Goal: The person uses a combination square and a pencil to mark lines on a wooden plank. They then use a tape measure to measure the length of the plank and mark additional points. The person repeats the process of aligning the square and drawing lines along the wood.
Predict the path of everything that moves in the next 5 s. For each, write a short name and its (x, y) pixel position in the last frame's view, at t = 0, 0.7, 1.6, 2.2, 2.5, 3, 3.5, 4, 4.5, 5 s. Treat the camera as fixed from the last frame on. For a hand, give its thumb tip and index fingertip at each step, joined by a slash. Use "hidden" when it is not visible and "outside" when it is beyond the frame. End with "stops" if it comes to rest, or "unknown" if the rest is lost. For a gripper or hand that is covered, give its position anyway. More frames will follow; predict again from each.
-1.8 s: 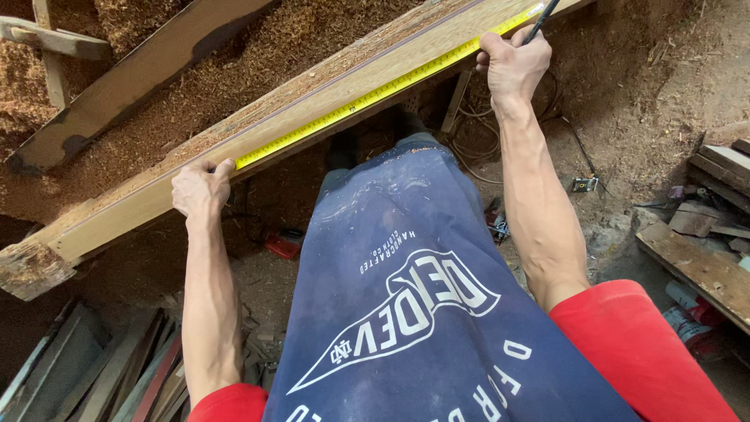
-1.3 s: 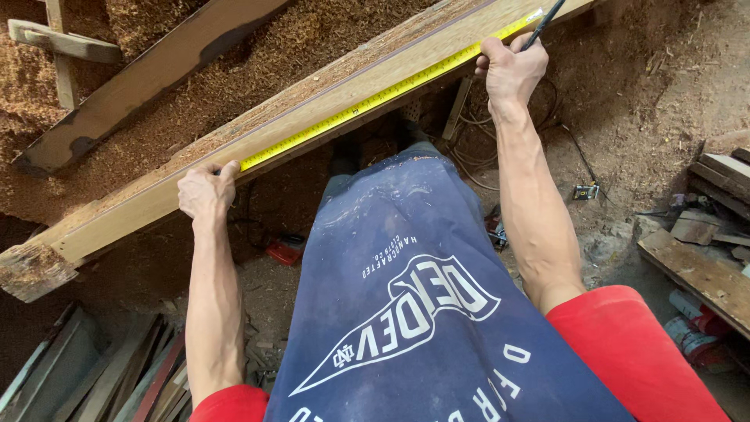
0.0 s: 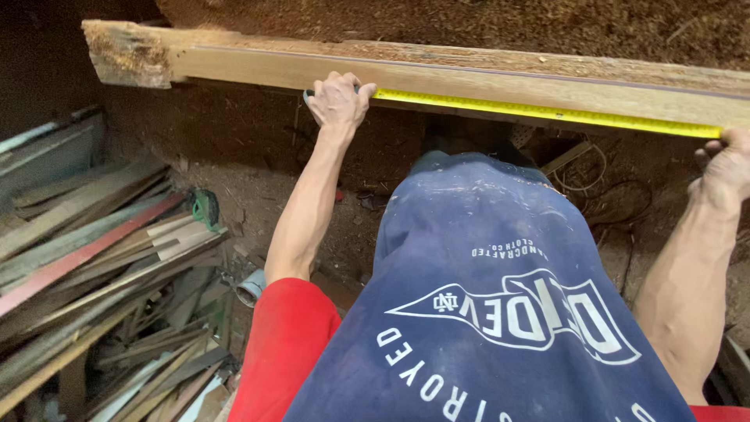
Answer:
orange and black tape measure with yellow blade: (352, 94) (345, 100) (351, 93) (355, 94) (341, 96) (336, 92) (333, 91) (336, 90) stops
dark pencil: hidden hidden outside outside outside (488, 81) (396, 70) (394, 69) (394, 68) (399, 66)
left hand: (373, 89)/(358, 89) (364, 93)/(339, 97) (349, 89)/(333, 87) (351, 92)/(336, 90) (354, 89)/(333, 91) (349, 85)/(329, 87) (346, 82)/(322, 79) (346, 82)/(328, 82) stops
right hand: (724, 137)/(726, 135) outside (730, 122)/(742, 149) (739, 120)/outside (732, 116)/(739, 137) (455, 84)/(461, 80) (370, 80)/(372, 75) (367, 78)/(370, 75) (368, 78)/(370, 75) (374, 77)/(375, 74)

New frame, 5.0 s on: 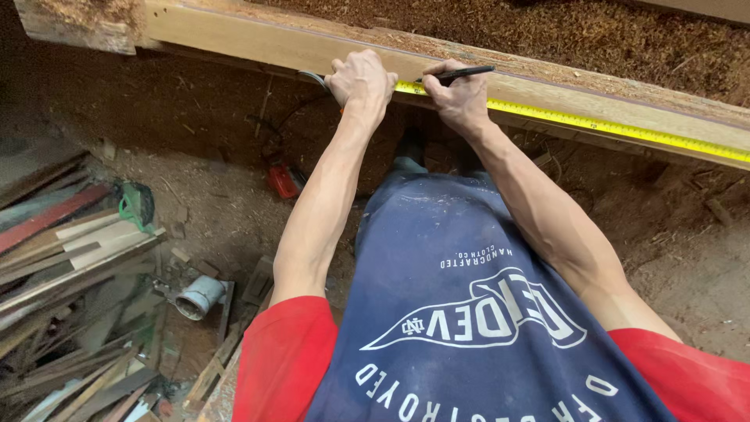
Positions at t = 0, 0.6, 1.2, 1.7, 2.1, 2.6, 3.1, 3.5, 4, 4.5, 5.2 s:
orange and black tape measure with yellow blade: (380, 83) (380, 81) (375, 73) (375, 83) (370, 111) (362, 115) (367, 118) (385, 119) (394, 119) (396, 118) (389, 119)
dark pencil: (458, 73) (483, 56) outside outside outside outside (742, 185) (736, 182) (736, 188) (743, 186) (747, 170)
left hand: (391, 77)/(368, 73) (396, 76)/(374, 76) (385, 69)/(367, 71) (369, 74)/(347, 64) (373, 92)/(356, 84) (356, 107)/(339, 91) (369, 103)/(350, 94) (393, 108)/(379, 99) (408, 111)/(392, 103) stops
right hand: (428, 79)/(427, 76) (448, 61)/(447, 63) (739, 155)/(726, 164) (711, 160)/(717, 176) (713, 173)/(742, 191) (718, 179)/(743, 191) (692, 166)/(697, 180) (690, 166)/(692, 185) (684, 168)/(691, 185) (685, 166)/(695, 183) (680, 163)/(694, 173)

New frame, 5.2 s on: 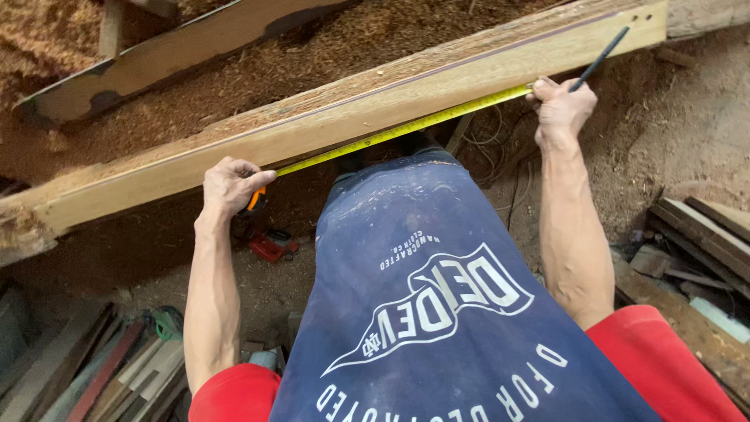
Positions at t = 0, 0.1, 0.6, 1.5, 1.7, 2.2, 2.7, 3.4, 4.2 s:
orange and black tape measure with yellow blade: (253, 198) (257, 194) (267, 168) (272, 202) (312, 188) outside outside stops
dark pencil: (598, 60) (608, 47) hidden hidden hidden hidden hidden hidden (434, 135)
steel square with blue handle: hidden hidden hidden outside outside outside outside (330, 84) (385, 106)
left hand: (275, 176)/(261, 177) (276, 171)/(262, 174) (267, 150)/(254, 155) (292, 175)/(272, 167) (307, 156)/(294, 161) (283, 158)/(300, 151) (304, 155)/(304, 154) (370, 74)/(380, 107) (374, 169)/(390, 111)
right hand: (541, 83)/(555, 87) (546, 76)/(567, 81) (564, 73)/(567, 67) (472, 65)/(481, 65) (364, 103)/(378, 104) outside outside (399, 137)/(408, 128) (396, 148)/(413, 161)

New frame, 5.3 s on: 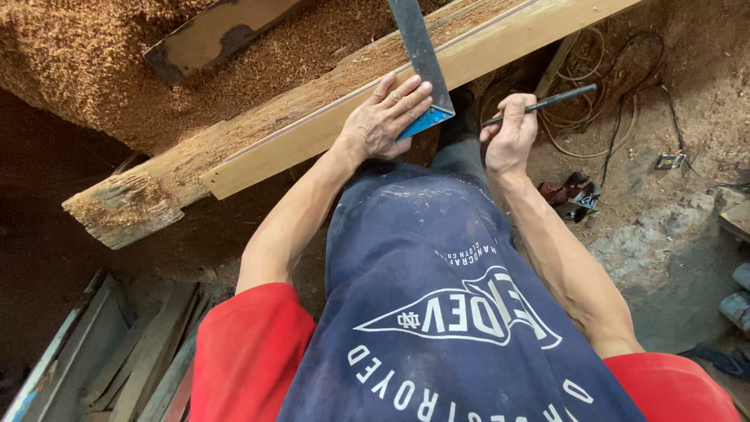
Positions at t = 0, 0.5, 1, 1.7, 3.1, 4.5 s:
dark pencil: (543, 103) (477, 95) (486, 99) (453, 70) outside outside
steel square with blue handle: (427, 64) (427, 60) (431, 51) (379, 27) (359, 139) (417, 110)
left hand: (406, 137)/(430, 95) (406, 133)/(431, 93) (410, 140)/(435, 100) (407, 57)/(375, 32) (339, 165)/(326, 173) (352, 157)/(367, 159)
right hand: (519, 100)/(504, 109) (460, 81)/(463, 71) (462, 82)/(464, 76) (439, 93)/(453, 94) (340, 19)/(358, 15) (329, 51)/(334, 39)

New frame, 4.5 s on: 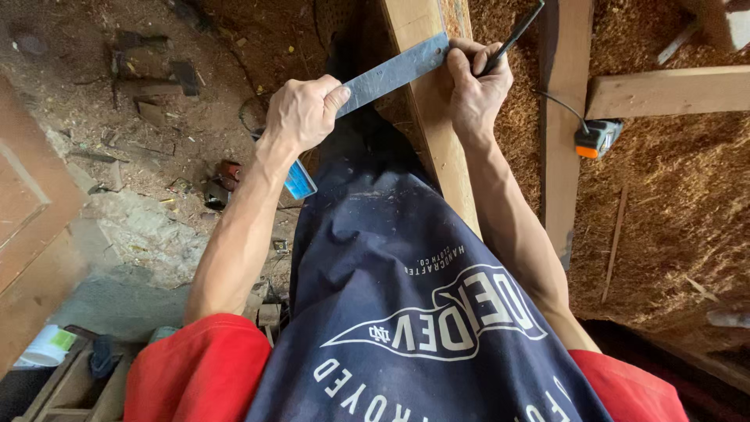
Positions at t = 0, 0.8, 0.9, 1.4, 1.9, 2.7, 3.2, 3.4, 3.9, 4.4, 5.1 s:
dark pencil: (512, 39) (505, 41) (504, 42) (496, 40) (500, 40) (510, 57) (473, 64) (471, 64) (474, 62) (474, 59) (466, 64)
left hand: (347, 88)/(339, 96) (348, 89)/(340, 99) (350, 89)/(342, 98) (347, 94)/(340, 106) (346, 87)/(343, 101) (352, 92)/(339, 113) stops
right hand: (456, 51)/(471, 67) (456, 61)/(472, 71) (457, 62)/(474, 71) (455, 68)/(471, 75) (457, 68)/(473, 77) (499, 53)/(466, 66) (431, 64)/(430, 61) stops

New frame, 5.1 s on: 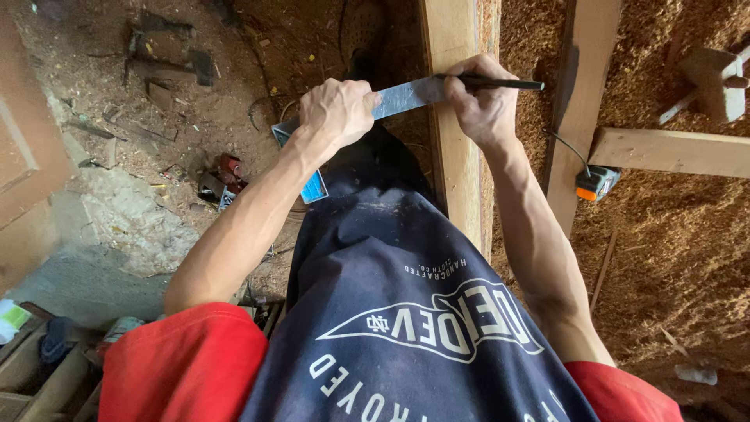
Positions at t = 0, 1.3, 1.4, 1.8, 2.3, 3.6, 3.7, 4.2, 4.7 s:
dark pencil: (492, 82) (602, 95) (587, 113) (497, 148) (487, 154) (481, 153) stops
steel square with blue handle: (386, 102) (382, 94) (389, 91) (411, 100) (416, 107) stops
long brown plank with dark patches: (578, 108) (592, 49) (580, 70) (494, 127) (476, 138) (474, 131) stops
left hand: (373, 97)/(361, 111) (369, 91)/(359, 109) (372, 93)/(363, 111) (398, 94)/(380, 103) (406, 101)/(383, 107) stops
right hand: (458, 79)/(457, 75) (570, 111)/(632, 61) (550, 135)/(606, 79) (463, 156)/(515, 118) (451, 160)/(497, 129) (448, 161)/(493, 127) stops

